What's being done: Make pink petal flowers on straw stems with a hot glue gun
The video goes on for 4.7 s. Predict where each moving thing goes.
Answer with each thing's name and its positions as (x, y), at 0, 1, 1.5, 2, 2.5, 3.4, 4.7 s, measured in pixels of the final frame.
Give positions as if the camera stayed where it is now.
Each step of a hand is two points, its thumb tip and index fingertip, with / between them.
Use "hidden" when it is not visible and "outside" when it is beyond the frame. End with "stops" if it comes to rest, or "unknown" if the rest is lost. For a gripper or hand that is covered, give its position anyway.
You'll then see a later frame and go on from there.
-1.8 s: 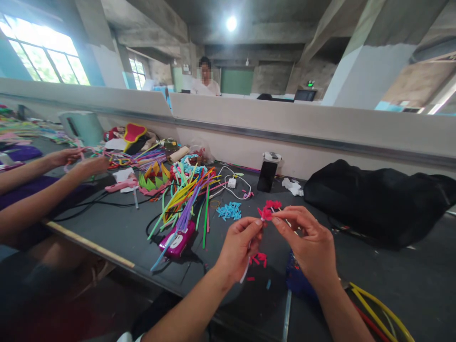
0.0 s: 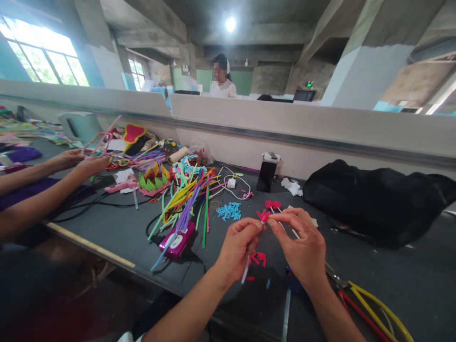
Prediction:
left hand: (263, 224)/(264, 231) (260, 222)/(260, 228) (261, 223)/(261, 229) (257, 219)/(261, 223) stops
right hand: (272, 220)/(270, 219) (274, 223)/(271, 221) (276, 222)/(273, 220) (282, 221)/(279, 219) (269, 235)/(265, 237) (255, 243)/(249, 242) (278, 224)/(271, 219)

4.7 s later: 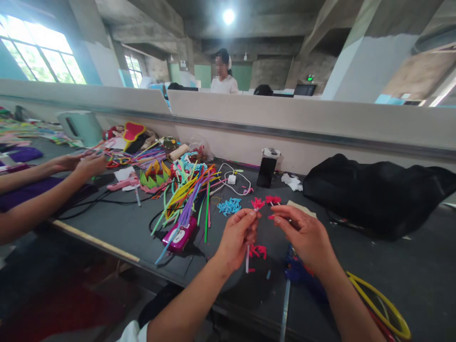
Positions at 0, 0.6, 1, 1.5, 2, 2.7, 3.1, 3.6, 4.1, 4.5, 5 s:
pink petal flower on a pale stem: (250, 235) (255, 237) stops
left hand: (257, 212)/(260, 218) (262, 216)/(263, 223) (263, 217)/(264, 222) (263, 219)/(264, 225) (264, 220)/(265, 228) (263, 221)/(264, 228) (264, 221)/(264, 228) (265, 224)/(265, 230) (266, 227)/(265, 230) (266, 228)/(265, 231) (263, 220)/(265, 227)
right hand: (277, 218)/(270, 213) (273, 217)/(273, 219) (272, 217)/(273, 220) (273, 218)/(274, 221) (274, 218)/(274, 222) (275, 219)/(275, 223) (276, 219)/(275, 224) (278, 220)/(277, 226) (278, 220)/(279, 228) (278, 221)/(278, 227) (284, 219)/(285, 213)

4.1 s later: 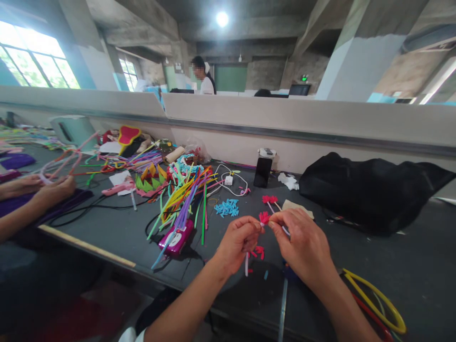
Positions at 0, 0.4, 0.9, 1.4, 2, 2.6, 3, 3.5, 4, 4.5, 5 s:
blue hot glue gun: (291, 272) (291, 272) (291, 272) (291, 272) (291, 272) (291, 272) (291, 272) (291, 272) (291, 272) (291, 272) (301, 259)
left hand: (261, 228)/(261, 231) (261, 229)/(261, 231) (258, 221)/(260, 228) (259, 219)/(264, 224) (265, 224)/(267, 230) (265, 225)/(268, 232) (260, 219)/(264, 225) (257, 218)/(262, 223) (253, 216)/(257, 221) (254, 213)/(254, 215) (253, 214)/(255, 217)
right hand: (273, 220)/(274, 228) (272, 221)/(273, 227) (278, 219)/(280, 212) (275, 222)/(273, 220) (274, 219)/(271, 219) (275, 219)/(273, 222) (289, 215)/(285, 209) (281, 214)/(279, 213) (274, 236)/(273, 237) (301, 271)/(302, 255) (308, 267)/(303, 256)

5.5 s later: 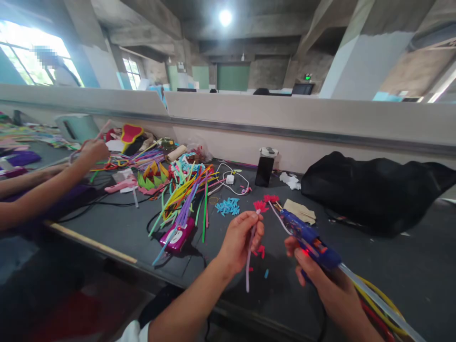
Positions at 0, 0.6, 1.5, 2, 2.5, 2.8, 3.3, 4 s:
blue hot glue gun: (310, 242) (302, 246) (302, 247) (302, 248) (303, 249) (304, 251) (300, 246) (299, 254)
right hand: (297, 253)/(290, 244) (286, 258)/(284, 255) (285, 258)/(289, 264) (284, 258)/(299, 273) (285, 257)/(300, 273) (288, 260)/(289, 261) (300, 252)/(302, 245) (301, 266)/(302, 259)

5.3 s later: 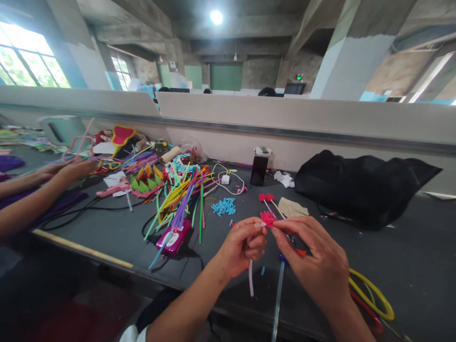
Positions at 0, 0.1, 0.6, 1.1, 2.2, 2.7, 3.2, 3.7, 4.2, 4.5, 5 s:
pink petal flower on a pale stem: (253, 251) (253, 251) (252, 252) (243, 238) (242, 238) (246, 238) (247, 237) (250, 239) stops
left hand: (264, 227)/(263, 233) (264, 227)/(263, 233) (263, 228)/(260, 234) (247, 212)/(248, 217) (249, 212)/(251, 217) (254, 214)/(255, 218) (257, 215)/(257, 220) (259, 217)/(260, 222) (261, 219)/(261, 225) stops
right hand: (277, 231)/(274, 228) (278, 229)/(274, 227) (278, 225)/(274, 227) (265, 233)/(261, 235) (261, 236)/(254, 234) (274, 221)/(267, 218) (272, 217)/(273, 209) stops

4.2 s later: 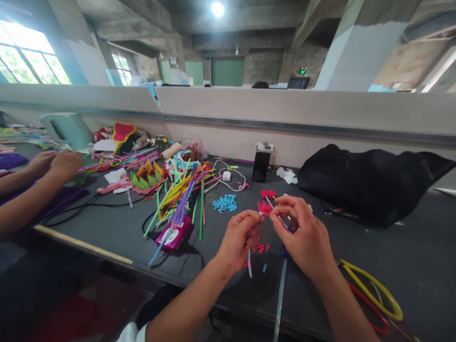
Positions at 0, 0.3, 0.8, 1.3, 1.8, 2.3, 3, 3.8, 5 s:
small pink petal: hidden hidden hidden hidden hidden hidden hidden (271, 224) (268, 215)
left hand: (262, 216)/(262, 222) (263, 216)/(263, 222) (264, 218)/(264, 224) (263, 220)/(264, 225) (261, 216)/(263, 223) (259, 215)/(263, 221) (254, 213)/(255, 218) (252, 212)/(254, 216) (255, 214)/(258, 219)
right hand: (276, 215)/(276, 205) (275, 214)/(275, 206) (276, 215)/(275, 205) (274, 215)/(274, 207) (276, 214)/(278, 206) (276, 215)/(273, 213) (267, 247)/(267, 249) (274, 229)/(269, 228) (275, 217)/(269, 215)

